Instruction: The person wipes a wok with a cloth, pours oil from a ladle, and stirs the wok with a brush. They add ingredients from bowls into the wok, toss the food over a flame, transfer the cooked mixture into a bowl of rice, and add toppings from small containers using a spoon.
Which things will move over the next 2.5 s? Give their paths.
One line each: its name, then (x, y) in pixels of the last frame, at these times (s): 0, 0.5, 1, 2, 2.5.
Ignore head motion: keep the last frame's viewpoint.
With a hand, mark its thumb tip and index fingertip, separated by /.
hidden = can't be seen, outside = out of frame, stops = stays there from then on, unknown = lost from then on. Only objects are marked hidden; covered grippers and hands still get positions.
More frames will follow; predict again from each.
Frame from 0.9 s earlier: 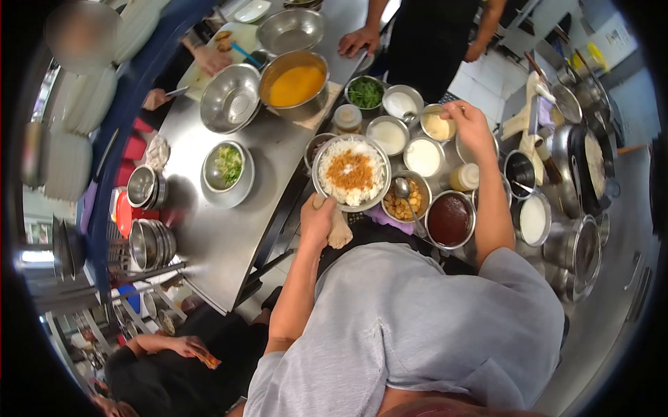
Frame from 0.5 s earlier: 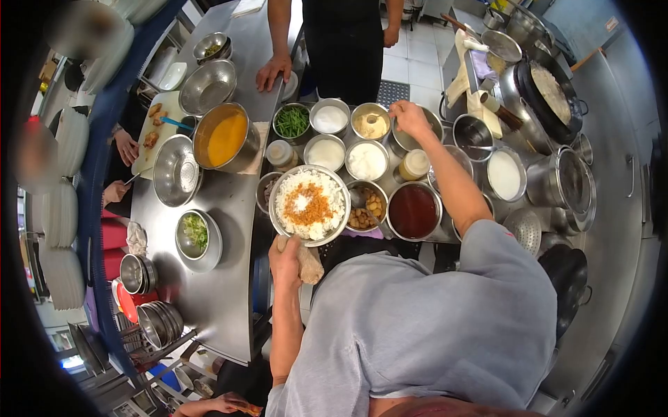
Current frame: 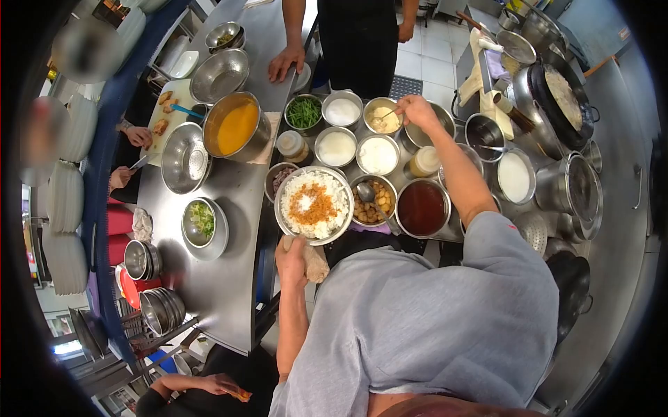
steel bowl of rice with orange topping: (314, 205) (319, 197) (280, 218) (219, 294) (215, 295)
beige cloth: (315, 265) (318, 257) (291, 275) (261, 309) (311, 313)
left hand: (302, 237)/(303, 233) (307, 225)/(307, 221) (274, 252)/(273, 243) (238, 310)/(241, 304) (301, 298)/(296, 296)
right hand: (401, 102)/(399, 105) (414, 95)/(409, 97) (404, 110)/(406, 104) (363, 109)/(365, 108) (330, 231)/(332, 226)

